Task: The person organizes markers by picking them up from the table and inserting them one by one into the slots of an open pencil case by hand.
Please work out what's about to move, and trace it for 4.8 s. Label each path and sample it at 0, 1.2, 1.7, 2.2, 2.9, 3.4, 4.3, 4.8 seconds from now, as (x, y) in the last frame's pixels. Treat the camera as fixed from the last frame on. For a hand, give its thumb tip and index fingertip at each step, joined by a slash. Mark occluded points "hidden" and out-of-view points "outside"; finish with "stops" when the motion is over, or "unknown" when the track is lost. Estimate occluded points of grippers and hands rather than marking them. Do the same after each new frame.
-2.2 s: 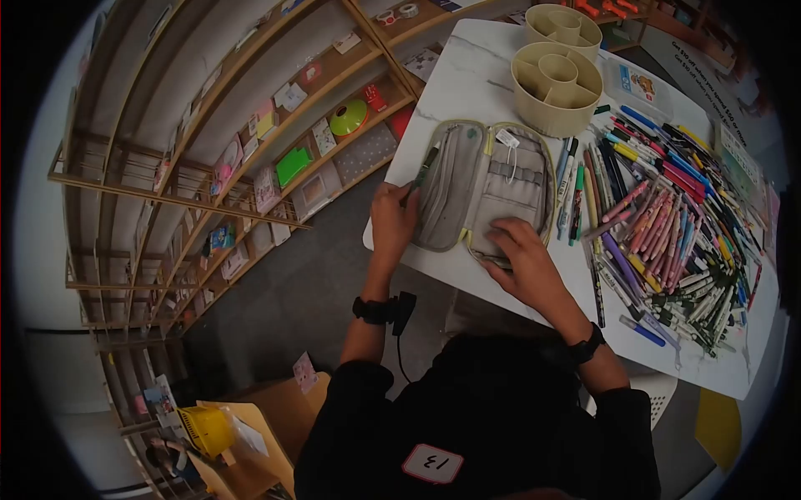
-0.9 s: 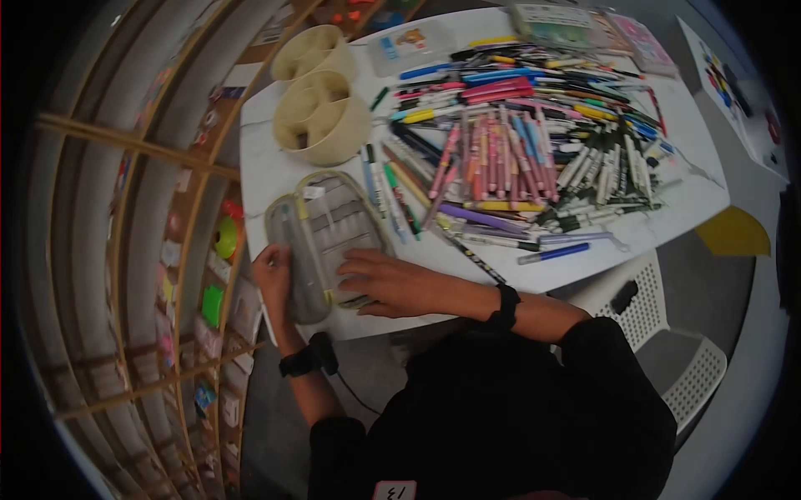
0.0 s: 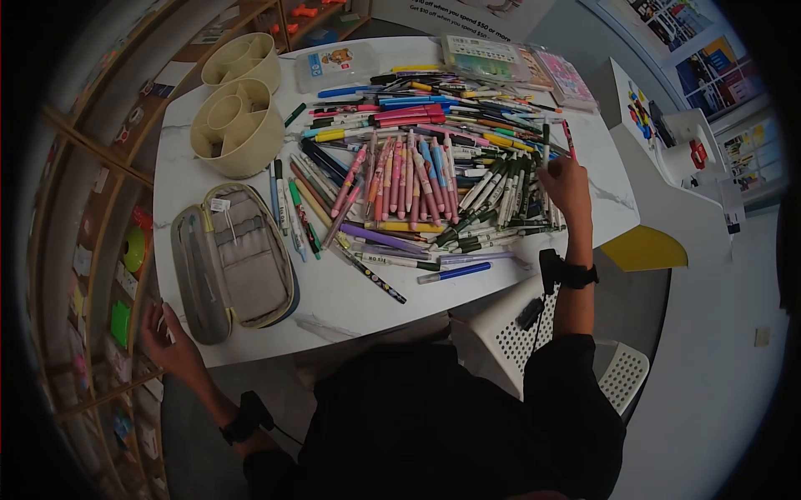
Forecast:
white marker with dark green cap: (546, 152) (185, 271) (192, 275) hidden hidden hidden hidden hidden
white marker with dark green cap: hidden hidden hidden hidden (548, 185) (569, 141) (183, 278) (182, 268)
left hand: (164, 308)/(151, 303) (188, 280)/(182, 275) (191, 277)/(187, 273) (190, 270)/(187, 270) (182, 297)/(177, 291) (161, 317)/(151, 303) (189, 282)/(181, 279) (190, 272)/(177, 265)
right hand: (540, 169)/(549, 172) (277, 332)/(264, 314) (276, 332)/(260, 317) (278, 333)/(260, 318) (546, 193)/(555, 188) (548, 147)/(544, 157) (287, 333)/(265, 309) (291, 327)/(267, 304)

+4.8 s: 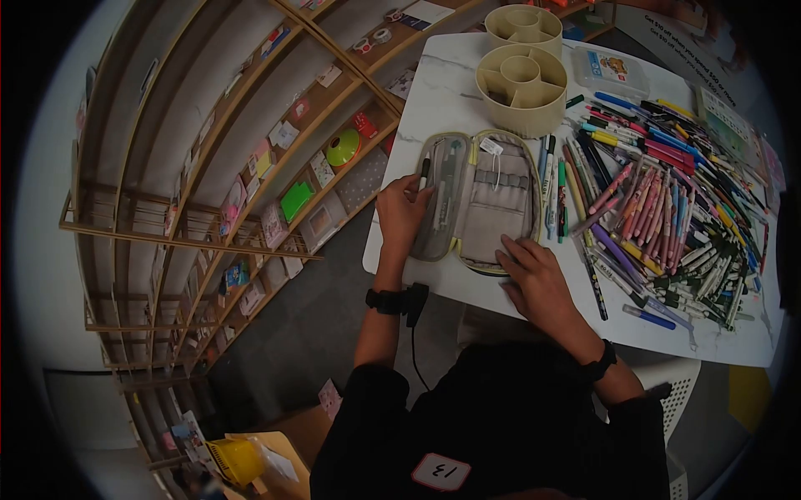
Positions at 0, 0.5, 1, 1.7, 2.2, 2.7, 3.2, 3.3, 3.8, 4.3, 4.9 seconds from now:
white marker with dark green cap: hidden hidden hidden hidden hidden hidden (746, 300) (746, 300) (739, 291) (766, 269) (474, 252)
left hand: (430, 191)/(418, 178) (430, 191)/(422, 172) (422, 193)/(415, 166) (429, 189)/(424, 189) (438, 193)/(426, 187) (427, 190)/(423, 190) (427, 196)/(423, 191) (423, 197)/(420, 189) (411, 209)/(400, 196) (391, 214)/(375, 198) (485, 257)/(485, 252)

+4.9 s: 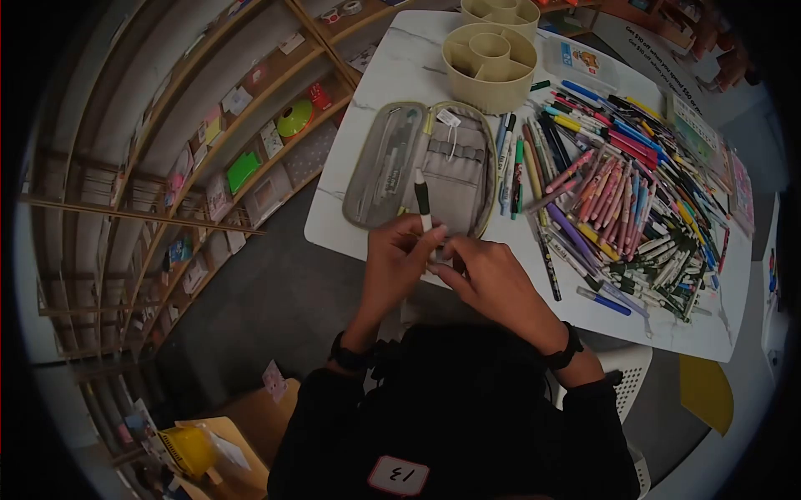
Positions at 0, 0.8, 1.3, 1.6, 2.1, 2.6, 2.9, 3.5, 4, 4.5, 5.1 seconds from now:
white marker with dark green cap: (425, 215) (377, 148) (373, 149) (371, 147) (371, 147) (368, 148) (370, 142) (364, 146) (359, 143) (361, 137) (372, 135)
left hand: (437, 225)/(436, 221) (374, 158)/(371, 145) (376, 163)/(368, 144) (374, 166)/(368, 138) (372, 168)/(369, 132) (367, 171)/(369, 134) (368, 165)/(375, 138) (374, 163)/(369, 149) (373, 161)/(360, 148) (373, 151)/(362, 141) (392, 135)/(375, 151)

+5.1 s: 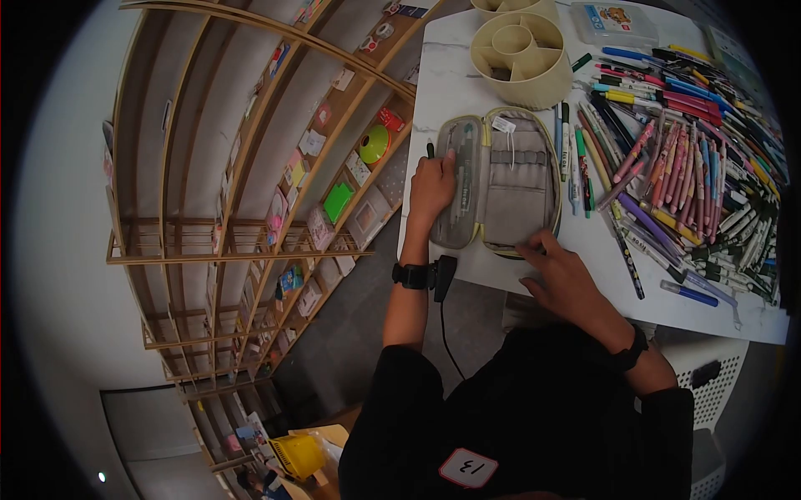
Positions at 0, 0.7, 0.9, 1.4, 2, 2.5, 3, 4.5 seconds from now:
white marker with dark green cap: (432, 162) (431, 156) (430, 156) (433, 150) (420, 168) (438, 167) (447, 176) hidden
left hand: (454, 154)/(445, 171) (453, 161)/(441, 162) (454, 161)/(441, 162) (452, 161)/(443, 166) (438, 168)/(427, 152) (437, 180)/(425, 163) (441, 177)/(439, 175) (443, 176)/(438, 178)

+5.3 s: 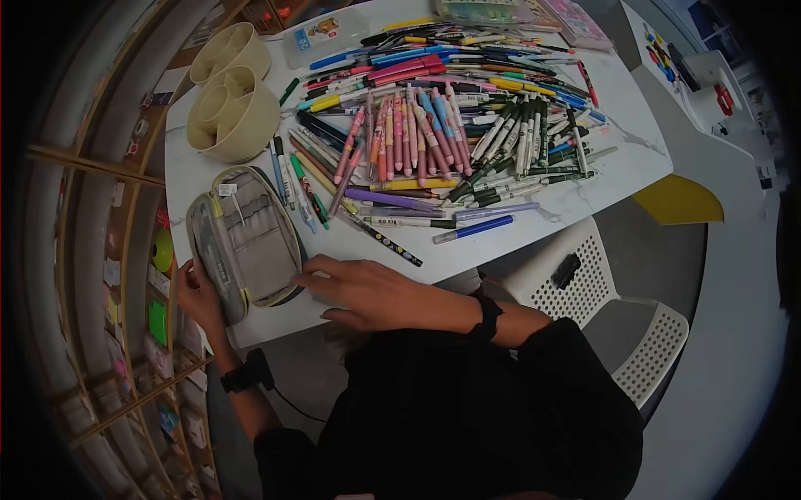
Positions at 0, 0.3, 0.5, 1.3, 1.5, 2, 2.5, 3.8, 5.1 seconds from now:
green and white marker: (579, 146) (579, 146) (579, 146) (579, 146) (574, 128) (569, 114) (452, 111) (229, 228) (235, 245)
gray zippered pencil case: (245, 240) (244, 244) (242, 245) (245, 240) (246, 239) (243, 242) (219, 262) (237, 246) (247, 242)
left hand: (195, 262)/(195, 262) (209, 273)/(203, 265) (212, 274)/(208, 266) (235, 286)/(227, 275) (232, 290)/(224, 281) (224, 295)/(214, 287) (238, 305)/(226, 290) (240, 235)/(230, 228) (239, 301)/(222, 291)
right hand: (332, 316)/(298, 281) (363, 307)/(335, 272) (350, 316)/(326, 289) (527, 152)/(537, 135) (542, 148)/(554, 142) (564, 134)/(572, 118) (444, 156)/(442, 139) (300, 305)/(287, 295) (584, 128)/(585, 116)

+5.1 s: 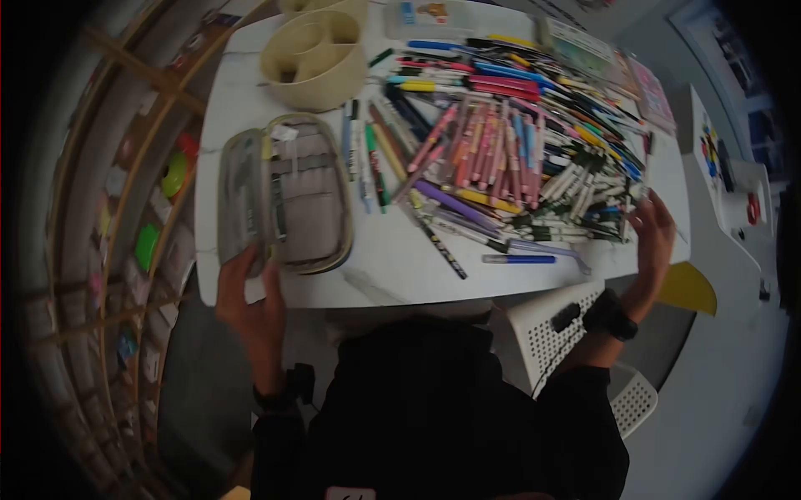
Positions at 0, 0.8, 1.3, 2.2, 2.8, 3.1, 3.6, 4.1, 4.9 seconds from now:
white marker with dark green cap: (646, 169) (320, 238) (295, 234) (289, 205) (288, 197) (288, 198) (287, 201) (295, 208) (295, 208)
left hand: (271, 262)/(255, 246) (329, 285)/(297, 245) (327, 290)/(302, 244) (297, 262)/(299, 226) (289, 253)/(295, 222) (290, 253)/(296, 224) (290, 255)/(294, 228) (304, 269)/(303, 246) (324, 289)/(318, 267)
right hand: (640, 202)/(642, 190) (348, 277)/(345, 243) (310, 265)/(313, 248) (301, 257)/(308, 235) (308, 263)/(311, 249) (308, 263)/(316, 253) (307, 264)/(315, 255) (364, 275)/(365, 249) (588, 200)/(606, 196)

